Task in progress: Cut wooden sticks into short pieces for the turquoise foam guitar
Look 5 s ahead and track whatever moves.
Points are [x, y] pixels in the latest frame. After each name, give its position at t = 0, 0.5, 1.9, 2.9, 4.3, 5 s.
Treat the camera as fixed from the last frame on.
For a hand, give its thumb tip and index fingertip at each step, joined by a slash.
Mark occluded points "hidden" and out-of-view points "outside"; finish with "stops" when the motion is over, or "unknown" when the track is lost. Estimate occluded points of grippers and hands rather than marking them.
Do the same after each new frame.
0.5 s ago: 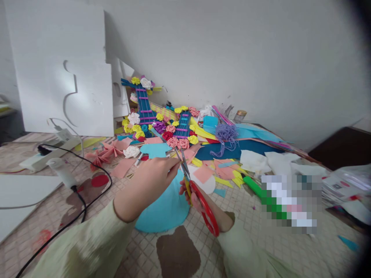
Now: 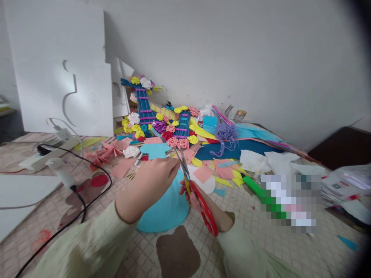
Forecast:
scissors with red and yellow handles: [193, 188] [193, 188] [193, 188] [197, 193] hidden [227, 214]
thin wooden stick: [180, 162] [180, 162] hidden [184, 165] [176, 167] [170, 187]
left hand: [177, 165]/[177, 167] [175, 166]/[175, 169] [175, 168]/[174, 172] [179, 170]/[174, 178] [171, 169]/[178, 166] [168, 194]/[172, 190]
right hand: [187, 192]/[182, 187] [187, 193]/[186, 194] [187, 193]/[183, 193] [184, 204]/[183, 182] unknown

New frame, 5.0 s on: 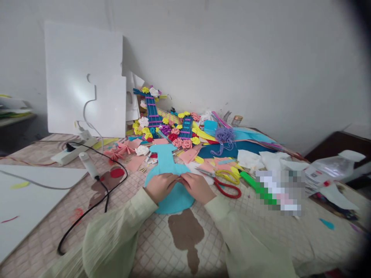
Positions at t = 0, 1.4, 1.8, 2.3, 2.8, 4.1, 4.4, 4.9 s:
thin wooden stick: [177, 177] [174, 177] [175, 178] [139, 165] [143, 167] [176, 180] [178, 185] [176, 183]
left hand: [176, 181]/[179, 180] [183, 181]/[182, 179] [185, 183]/[183, 182] [146, 166]/[143, 168] [149, 167]/[143, 171] [176, 184]/[182, 181] [177, 189]/[184, 185] [176, 186]/[182, 184]
right hand: [180, 181]/[178, 180] [183, 182]/[182, 188] [182, 185]/[183, 190] [192, 174]/[194, 181] [194, 173]/[194, 180] [283, 259]/[282, 248] [236, 185]/[231, 181] [224, 185]/[222, 175]

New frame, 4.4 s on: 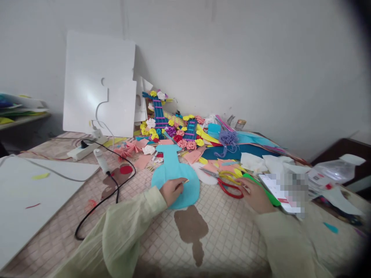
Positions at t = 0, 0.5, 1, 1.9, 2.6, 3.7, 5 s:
scissors with red and yellow handles: [225, 181] [221, 177] [226, 163] [218, 150] [214, 142] [216, 159] [208, 163]
thin wooden stick: [183, 182] [182, 181] [182, 179] [187, 188] [186, 188] [195, 148] [200, 155]
left hand: [183, 185]/[189, 183] [182, 183]/[187, 182] [181, 181]/[186, 180] [182, 192]/[190, 188] [182, 192]/[190, 188] [196, 149]/[196, 152] [197, 158]/[196, 161]
right hand: [239, 185]/[234, 181] [227, 185]/[225, 176] [232, 173]/[232, 164] [234, 152]/[223, 158] [230, 154]/[222, 157] [201, 176]/[202, 168] [198, 180]/[198, 172]

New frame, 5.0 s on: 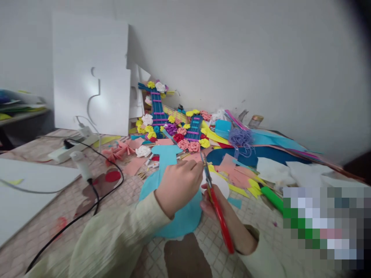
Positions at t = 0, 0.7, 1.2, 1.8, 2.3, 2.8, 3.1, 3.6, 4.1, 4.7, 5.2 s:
scissors with red and yellow handles: [214, 199] [212, 202] [214, 200] [225, 201] [221, 208] [226, 210] [224, 207] [222, 205] [217, 204] [218, 200] [222, 198]
thin wooden stick: [203, 165] [204, 168] [200, 166] [201, 171] [210, 177] [206, 175] [203, 169] [202, 169] [199, 169] [196, 165] [197, 161]
left hand: [199, 171]/[197, 174] [203, 172]/[202, 174] [204, 171]/[206, 163] [214, 183]/[218, 160] [205, 174]/[219, 181] [205, 173]/[217, 174] [203, 167]/[214, 169] [203, 167]/[213, 170] [201, 167]/[208, 168] [210, 176]/[211, 166] [249, 237]/[233, 186]
right hand: [199, 202]/[200, 187] [203, 205]/[205, 198] [205, 205]/[211, 200] [211, 201]/[216, 190] [210, 204]/[216, 188] [210, 212]/[210, 183] [210, 211]/[204, 193] [207, 207]/[205, 192] [205, 208]/[213, 205] [208, 208]/[217, 204] [205, 202]/[207, 193]

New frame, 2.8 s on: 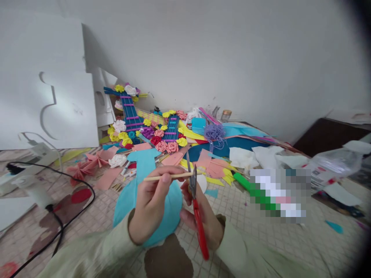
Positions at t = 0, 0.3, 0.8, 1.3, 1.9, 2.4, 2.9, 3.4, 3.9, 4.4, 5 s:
scissors with red and yellow handles: [196, 205] [194, 202] [193, 201] [190, 201] [190, 197] [192, 195] [188, 190] [192, 184] [187, 190] [189, 192] [189, 192]
thin wooden stick: [169, 177] [168, 171] [169, 171] [168, 171] [167, 167] [169, 163] [167, 160] [174, 155] [175, 162] [175, 162] [176, 165]
left hand: [168, 175]/[180, 173] [167, 169]/[179, 169] [169, 168]/[179, 170] [169, 169]/[177, 168] [178, 176]/[180, 165] [209, 227]/[202, 181] [202, 210]/[194, 177] [175, 173]/[171, 154] [172, 170]/[174, 165] [172, 171]/[173, 164] [170, 173]/[172, 169]
right hand: [181, 211]/[181, 183] [181, 210]/[177, 193] [178, 207]/[179, 192] [179, 207]/[187, 202] [181, 207]/[189, 201] [179, 201]/[181, 192] [176, 198]/[179, 196] [182, 195]/[185, 192] [176, 201]/[183, 195] [177, 199]/[178, 191] [179, 199]/[178, 192]

